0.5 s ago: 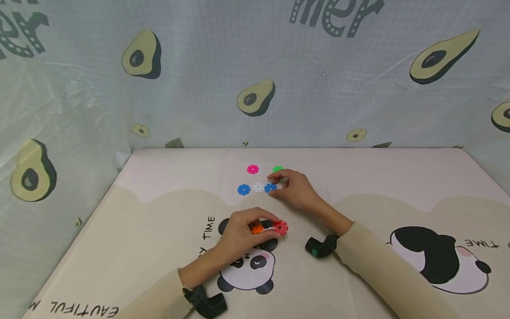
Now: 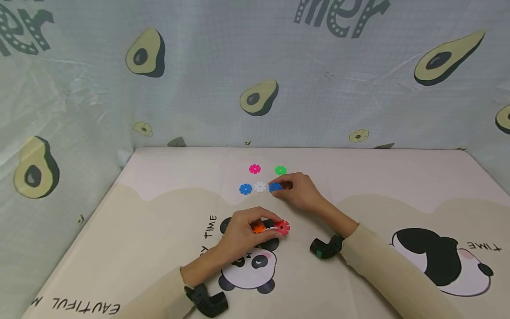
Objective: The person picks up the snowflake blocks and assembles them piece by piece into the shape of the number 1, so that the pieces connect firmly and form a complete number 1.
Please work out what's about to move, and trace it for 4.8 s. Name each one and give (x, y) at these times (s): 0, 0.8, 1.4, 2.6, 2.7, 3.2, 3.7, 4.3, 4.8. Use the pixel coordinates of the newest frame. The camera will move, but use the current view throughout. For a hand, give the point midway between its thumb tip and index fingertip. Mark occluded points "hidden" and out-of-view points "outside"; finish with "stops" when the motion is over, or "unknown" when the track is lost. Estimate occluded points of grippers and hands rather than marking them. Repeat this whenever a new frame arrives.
blue snowflake block: (275, 188) (285, 196) (293, 205) (293, 218) (293, 217) (291, 220) (289, 222) (289, 225) (289, 228)
right hand: (269, 189) (280, 198) (289, 204) (291, 217) (291, 217) (288, 220) (286, 222) (285, 225) (285, 227)

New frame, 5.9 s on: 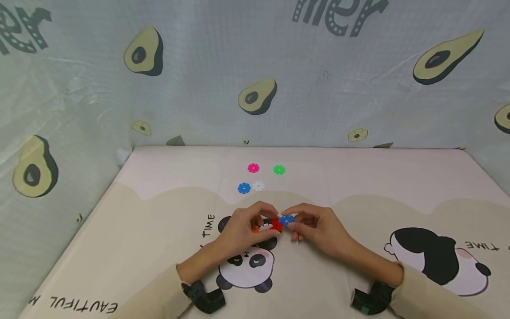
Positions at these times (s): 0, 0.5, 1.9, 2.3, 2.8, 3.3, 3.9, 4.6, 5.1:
white snowflake block: (258, 186) (258, 186) (258, 186) (258, 186) (258, 186) (258, 186) (258, 184) (262, 187) (277, 195)
right hand: (283, 221) (281, 221) (279, 219) (287, 205) (272, 189) (258, 183) (253, 183) (259, 184) (273, 192)

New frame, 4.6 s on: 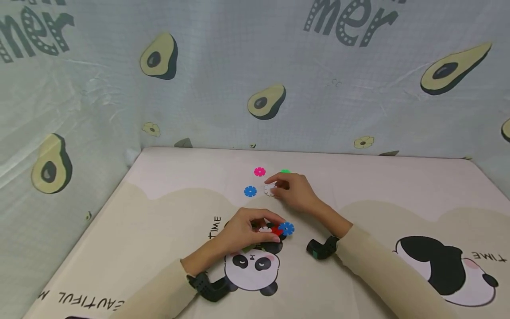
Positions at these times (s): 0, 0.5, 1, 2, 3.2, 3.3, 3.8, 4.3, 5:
white snowflake block: (269, 190) (285, 198) (297, 206) (299, 222) (298, 225) (297, 225) (296, 225) (295, 224) (294, 222)
right hand: (266, 187) (280, 195) (293, 205) (295, 219) (292, 222) (292, 223) (291, 222) (290, 222) (291, 218)

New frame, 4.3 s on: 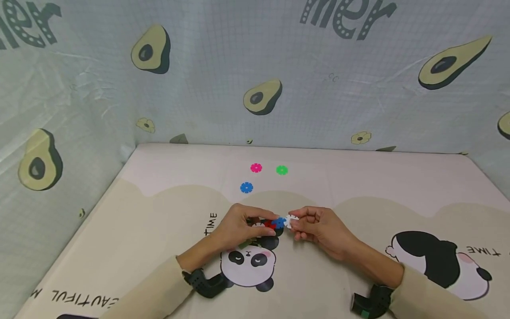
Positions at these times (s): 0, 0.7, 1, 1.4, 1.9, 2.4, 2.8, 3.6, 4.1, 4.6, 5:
blue snowflake block: (246, 187) (246, 187) (246, 187) (246, 187) (246, 187) (246, 187) (246, 187) (246, 188) (255, 191) (260, 189) (269, 189)
right hand: (286, 219) (287, 216) (288, 217) (290, 212) (284, 191) (267, 181) (251, 185) (246, 191) (247, 192) (252, 192) (265, 188)

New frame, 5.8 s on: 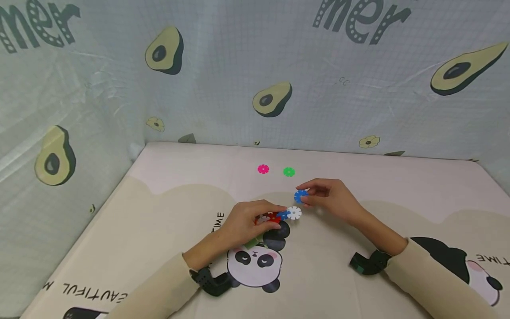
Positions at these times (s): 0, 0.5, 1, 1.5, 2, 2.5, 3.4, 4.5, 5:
blue snowflake block: (300, 196) (307, 205) (306, 206) (305, 207) (305, 207) stops
left hand: (279, 218) (279, 217) (280, 218) (279, 217) (279, 217) (279, 218) (278, 217) (273, 200) (268, 196)
right hand: (297, 195) (304, 203) (304, 205) (302, 206) (302, 207) stops

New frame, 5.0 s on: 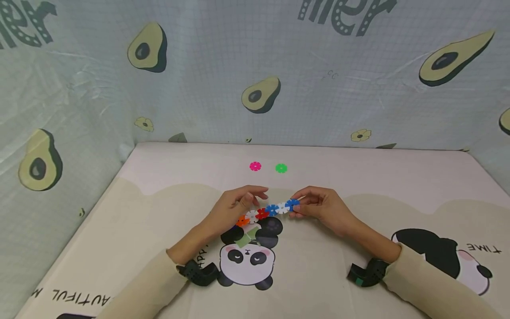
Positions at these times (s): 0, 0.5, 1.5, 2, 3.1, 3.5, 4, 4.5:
blue snowflake block: (272, 210) (268, 211) (264, 214) stops
white snowflake block: (282, 208) (279, 211) (274, 214) (274, 215) (272, 218) (272, 218) (273, 216) (273, 214)
blue snowflake block: (292, 205) (287, 209) (283, 212) (284, 212) (283, 216) (282, 216) (283, 213) (284, 212)
green snowflake block: (281, 167) (281, 167) (281, 167) (281, 167) (280, 170) (282, 173) (284, 174) (289, 181)
left hand: (258, 194) (274, 205) (275, 213) (277, 214) (275, 218) (275, 218) stops
right hand: (290, 204) (288, 208) (285, 209) (286, 183) (276, 169) (277, 172) (281, 172) (285, 179)

